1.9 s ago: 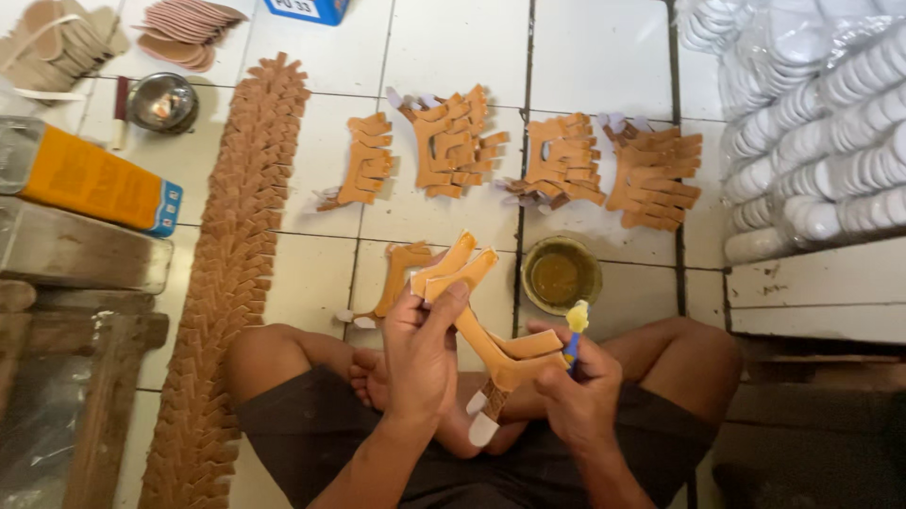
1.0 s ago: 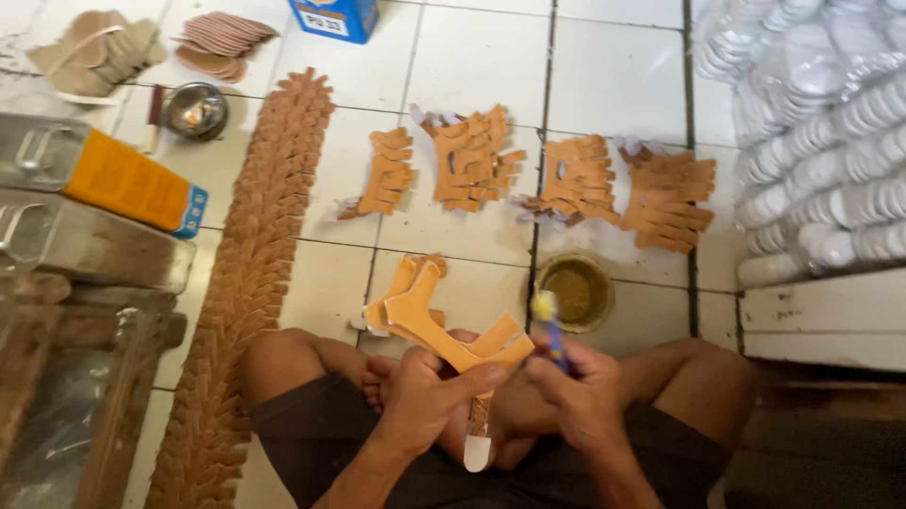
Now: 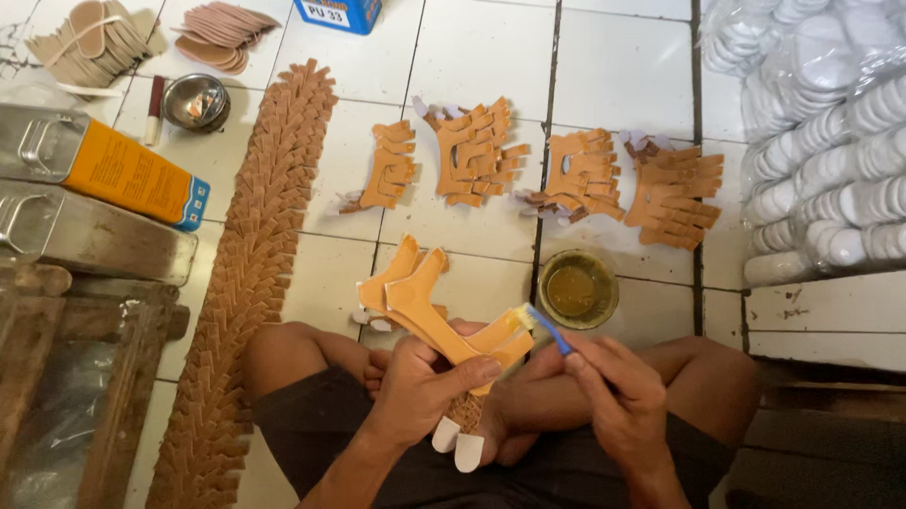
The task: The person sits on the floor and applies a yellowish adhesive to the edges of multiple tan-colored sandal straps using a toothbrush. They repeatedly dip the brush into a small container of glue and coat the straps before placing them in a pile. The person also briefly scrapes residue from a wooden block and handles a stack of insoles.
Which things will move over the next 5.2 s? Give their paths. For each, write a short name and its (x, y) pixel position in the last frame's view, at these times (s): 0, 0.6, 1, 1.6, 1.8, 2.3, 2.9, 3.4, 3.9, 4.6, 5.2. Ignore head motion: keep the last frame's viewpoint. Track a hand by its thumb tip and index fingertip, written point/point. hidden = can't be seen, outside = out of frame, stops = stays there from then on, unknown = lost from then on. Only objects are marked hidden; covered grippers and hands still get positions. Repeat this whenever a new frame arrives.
blue toothbrush: (549, 331) (567, 344) (538, 347) (547, 339) (588, 307) (518, 351) (510, 360) (514, 352) (598, 324) (597, 333) (591, 344)
pair of tan sandal straps: (442, 335) (432, 332) (424, 333) (429, 330) (416, 320) (435, 320) (434, 310) (427, 310) (369, 248) (364, 156) (374, 159)
left hand: (492, 368)/(499, 337) (482, 360)/(487, 326) (479, 357)/(487, 326) (481, 355)/(487, 325) (472, 338)/(474, 311) (472, 322)/(479, 301) (456, 319)/(461, 309) (448, 314)/(450, 299) (385, 263)/(388, 253) (347, 164)/(355, 157) (354, 172)/(364, 158)
right hand: (574, 362)/(569, 337) (595, 378)/(586, 353) (563, 373)/(557, 348) (578, 367)/(569, 342) (581, 340)/(575, 319) (505, 376)/(502, 363) (485, 376)/(489, 360) (484, 372)/(481, 363) (580, 339)/(569, 335) (580, 344)/(574, 339) (577, 356)/(569, 353)

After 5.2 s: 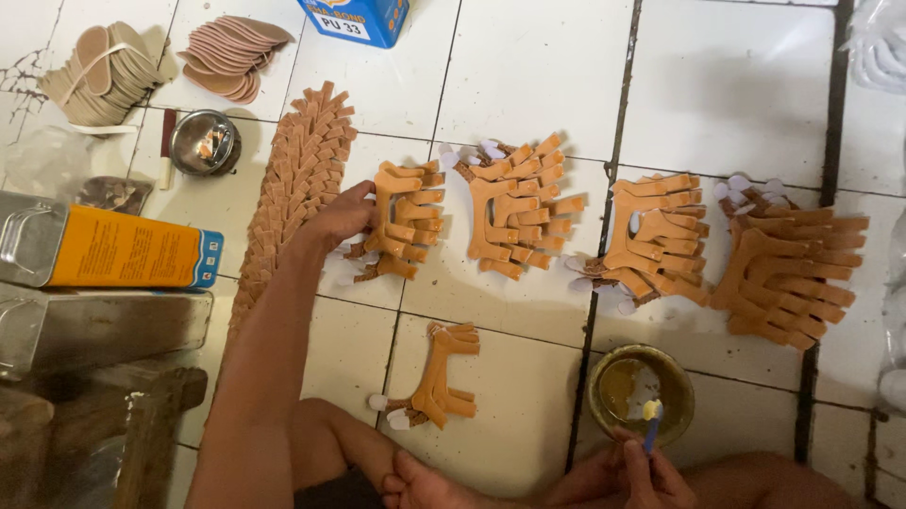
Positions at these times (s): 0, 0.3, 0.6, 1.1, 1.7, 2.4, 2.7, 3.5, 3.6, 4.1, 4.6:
blue toothbrush: (651, 430) (651, 427) (702, 424) (724, 361) (705, 351) (674, 381) (566, 474) (610, 482) (624, 490) outside (608, 477)
pair of tan sandal straps: (437, 376) (437, 376) (437, 376) (437, 376) (445, 380) (364, 372) (423, 432) (474, 471) (473, 471) (496, 487) outside
left hand: (375, 222)/(388, 199) (380, 223)/(390, 200) (376, 215)/(368, 190) (419, 329)/(400, 305) (451, 367)/(438, 358) (390, 347)/(393, 336) (434, 388)/(442, 368) (439, 391)/(466, 377) (451, 391)/(473, 377) (448, 405)/(467, 388) (464, 446)/(488, 426)
right hand: (632, 444)/(622, 435) (631, 444)/(623, 432) (674, 430)/(674, 420) (706, 374)/(711, 354) (686, 368)/(688, 346) (654, 396)/(652, 374) (535, 461)/(546, 432) (556, 487)/(547, 487) (562, 491)/(552, 489) (587, 508)/(587, 504) (564, 499)/(558, 506)

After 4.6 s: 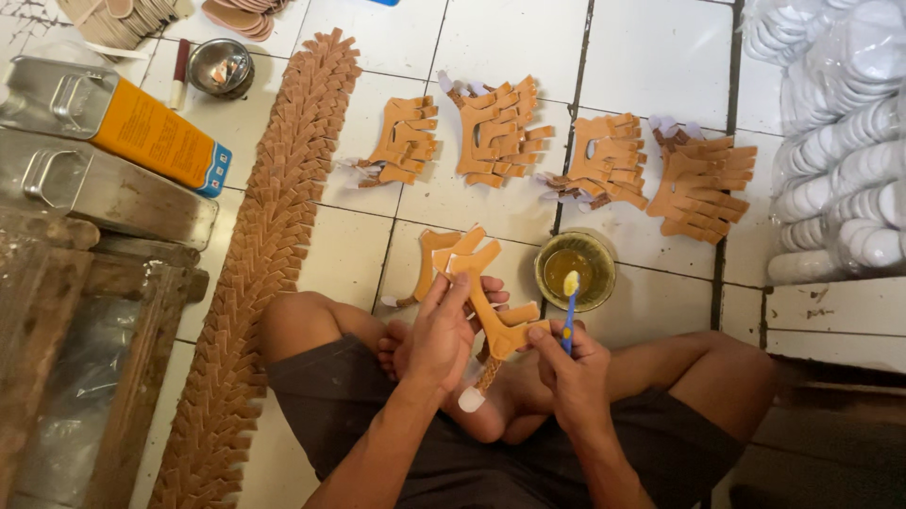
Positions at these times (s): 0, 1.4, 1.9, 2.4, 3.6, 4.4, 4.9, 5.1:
blue toothbrush: (571, 311) (581, 277) (695, 301) (592, 318) (584, 327) (571, 307) (601, 339) (583, 317)
pair of tan sandal straps: (483, 304) (439, 318) (435, 332) (506, 375) (512, 364) (508, 364) (507, 332) (491, 322)
left hand: (460, 275)/(479, 267) (416, 287)/(423, 270) (422, 291)/(424, 270) (505, 331)/(516, 293) (508, 322)/(517, 283) (499, 323)/(509, 287) (502, 313)/(505, 294) (519, 354)/(526, 339)
right hand: (536, 332)/(531, 341) (594, 290)/(594, 277) (718, 321)/(719, 315) (613, 348)/(612, 324) (610, 361)/(604, 336) (596, 342)/(594, 316) (564, 355)/(567, 347) (574, 341)/(574, 321)

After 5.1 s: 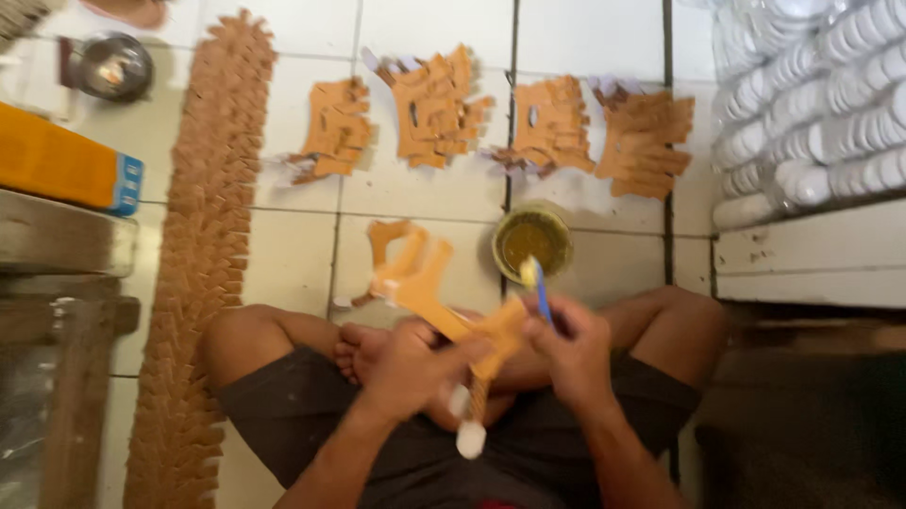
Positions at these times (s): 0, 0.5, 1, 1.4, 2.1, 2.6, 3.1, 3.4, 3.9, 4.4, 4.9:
blue toothbrush: (541, 293) (548, 250) (681, 270) (525, 296) (582, 258) (544, 295) (538, 294) (644, 261) (527, 300) (577, 247) (587, 246)
pair of tan sandal straps: (446, 314) (374, 299) (421, 289) (425, 302) (407, 298) (408, 303) (411, 301) (377, 292) (380, 296) (321, 277) (267, 230)
left hand: (480, 341)/(486, 324) (421, 318)/(417, 290) (466, 314)/(467, 284) (473, 336)/(480, 299) (467, 328)/(474, 292) (466, 327)/(474, 285) (472, 332)/(479, 292) (432, 312)/(433, 273) (434, 327)/(433, 294) (359, 308)/(350, 277) (283, 252)/(285, 230)
right hand: (535, 318)/(532, 298) (558, 260)/(562, 257) (707, 306)/(702, 281) (559, 322)/(552, 299) (602, 293)/(598, 266) (575, 325)/(569, 302) (577, 324)/(574, 303) (652, 277)/(642, 267) (557, 326)/(554, 301) (594, 277)/(593, 261) (596, 272)/(595, 260)

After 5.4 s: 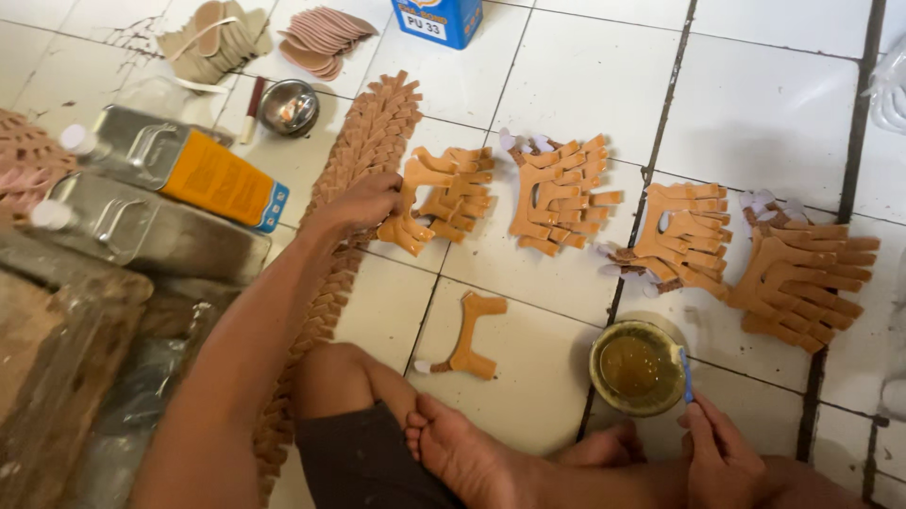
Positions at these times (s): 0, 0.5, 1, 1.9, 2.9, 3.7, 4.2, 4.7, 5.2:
blue toothbrush: (687, 378) (678, 378) (675, 379) (668, 376) (681, 372) (611, 403) (611, 381) (659, 369) (776, 455)
pair of tan sandal straps: (411, 202) (431, 194) (435, 194) (439, 195) (437, 207) stops
pair of tan sandal straps: (466, 336) (466, 336) (466, 336) (466, 336) (487, 344) (527, 411) (510, 420) (459, 415) outside
left hand: (396, 206)/(407, 199) (411, 202)/(418, 190) (409, 206)/(420, 189) (422, 209)/(420, 201) (484, 334)/(471, 304) (501, 355)/(522, 346) (473, 343)/(493, 342) (440, 356)/(459, 333) (548, 440)/(556, 410)
right hand: (693, 408)/(694, 394) (688, 412)/(688, 399) (683, 415)/(683, 402) (681, 409)/(683, 391) (691, 401)/(687, 389) (572, 420)/(582, 407) (606, 409)/(609, 388) (677, 392)/(680, 388) outside/(808, 484)

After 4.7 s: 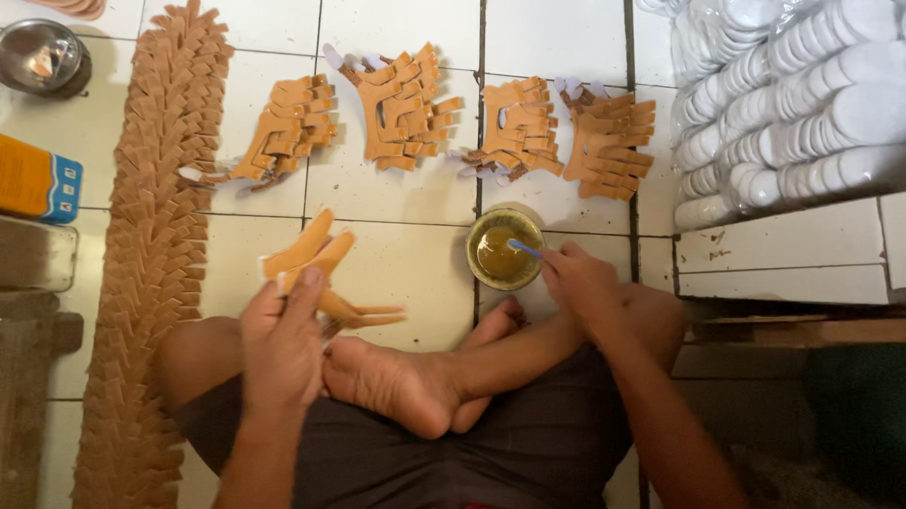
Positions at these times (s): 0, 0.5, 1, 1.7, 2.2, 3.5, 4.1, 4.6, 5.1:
blue toothbrush: (527, 250) (609, 267) (517, 294) (534, 299) (501, 284) (505, 240) (607, 254) (517, 298) (496, 292)
pair of tan sandal straps: (323, 287) (432, 353) (431, 375) (429, 362) (437, 357) (377, 306) (330, 310) (377, 308) (384, 317)
left hand: (310, 272)/(327, 248) (434, 314)/(436, 288) (438, 330)/(448, 296) (428, 319)/(434, 275) (430, 311)/(433, 271) (412, 322)/(417, 303) (372, 327)/(366, 294) (435, 338)/(433, 301) (437, 348)/(442, 307)
right hand: (544, 264)/(545, 261) (627, 305)/(631, 279) (538, 316)/(532, 286) (559, 327)/(553, 305) (529, 322)/(527, 294) (523, 267)/(518, 251) (622, 269)/(624, 271) (545, 328)/(540, 306) (530, 324)/(519, 302)

